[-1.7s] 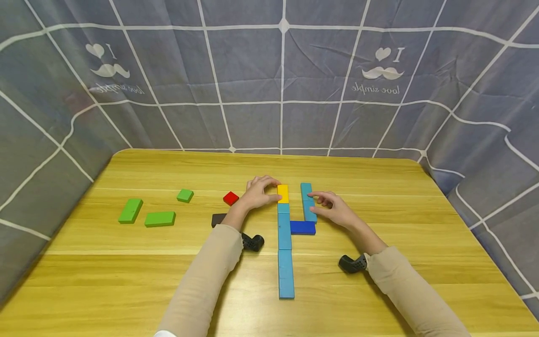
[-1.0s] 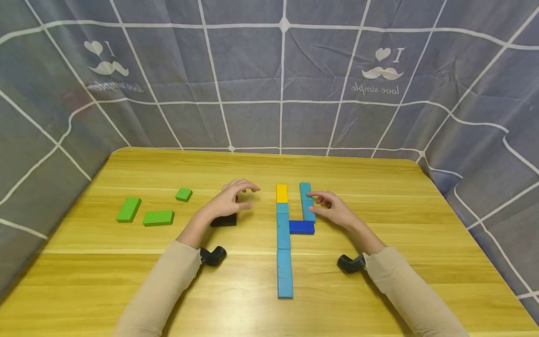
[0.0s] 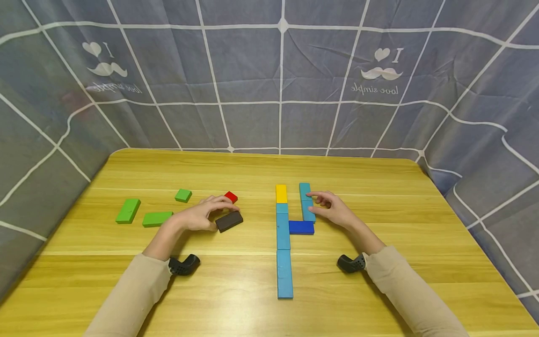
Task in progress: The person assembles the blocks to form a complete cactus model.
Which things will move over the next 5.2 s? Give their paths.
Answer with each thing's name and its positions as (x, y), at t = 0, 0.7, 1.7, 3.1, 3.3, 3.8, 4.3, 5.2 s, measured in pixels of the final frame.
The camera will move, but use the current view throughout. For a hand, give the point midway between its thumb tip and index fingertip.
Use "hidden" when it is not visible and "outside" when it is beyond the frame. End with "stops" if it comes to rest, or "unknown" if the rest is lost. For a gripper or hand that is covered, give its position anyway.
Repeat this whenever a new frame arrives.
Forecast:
black rectangular block: (229, 221) (236, 223) (265, 176) (279, 175) stops
left hand: (223, 219) (232, 223) (261, 176) (273, 171) (274, 172) (274, 173) (273, 171) (235, 195)

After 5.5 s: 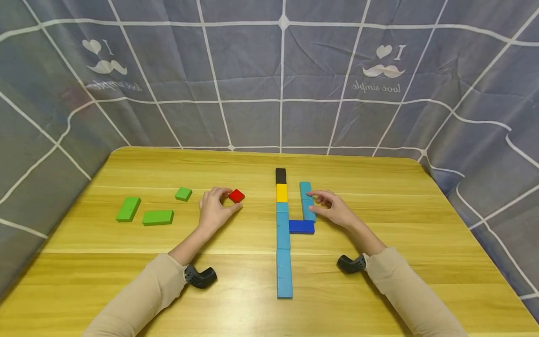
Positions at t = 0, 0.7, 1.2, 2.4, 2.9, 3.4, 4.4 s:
small red square block: (237, 196) (239, 192) (253, 169) (268, 165) (269, 166) (275, 164) (281, 164)
left hand: (234, 199) (236, 194) (249, 170) (264, 164) (268, 167) (276, 165) (278, 166)

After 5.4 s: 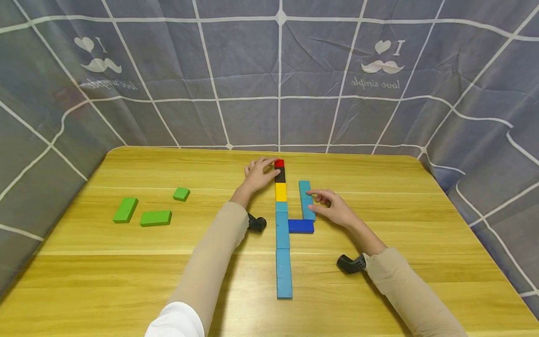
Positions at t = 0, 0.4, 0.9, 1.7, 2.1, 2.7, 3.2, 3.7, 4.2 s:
green rectangular block: (155, 218) (155, 218) (155, 218) (155, 218) (155, 218) (188, 205) (244, 200) (260, 201) (262, 200)
left hand: (276, 164) (256, 163) (209, 190) (145, 221) (147, 219) (180, 209) (237, 202) (254, 202) (256, 202)

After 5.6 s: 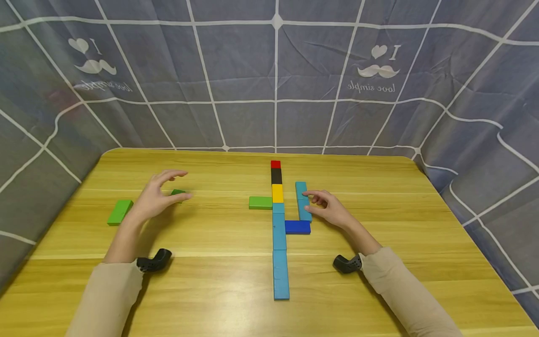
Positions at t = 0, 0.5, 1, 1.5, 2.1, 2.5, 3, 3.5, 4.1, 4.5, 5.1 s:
green rectangular block: (120, 213) (120, 213) (120, 213) (122, 213) (172, 184) (216, 176) (245, 181) (250, 184) stops
left hand: (186, 184) (119, 200) (117, 209) (118, 211) (168, 184) (212, 176) (242, 180) (248, 183) stops

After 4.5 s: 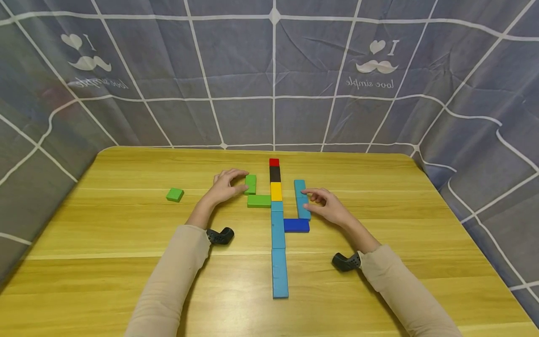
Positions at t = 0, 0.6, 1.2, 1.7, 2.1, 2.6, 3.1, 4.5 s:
small green square block: (175, 195) (175, 195) (175, 195) (175, 195) (175, 195) (175, 195) (175, 193) (203, 177)
left hand: (245, 179) (245, 181) (245, 181) (219, 169) (184, 181) (169, 195) (172, 195) (197, 179)

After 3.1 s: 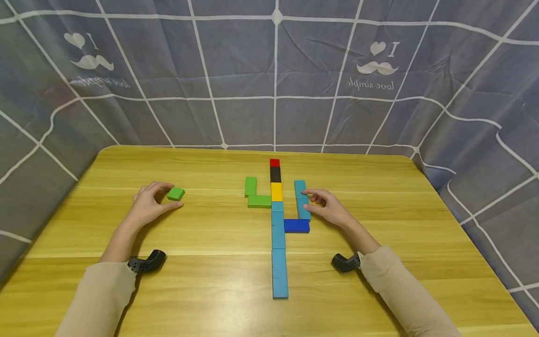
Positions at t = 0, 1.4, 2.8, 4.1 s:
small green square block: (176, 193) (205, 177) (249, 170) (253, 173)
left hand: (173, 195) (198, 179) (244, 169) (248, 175)

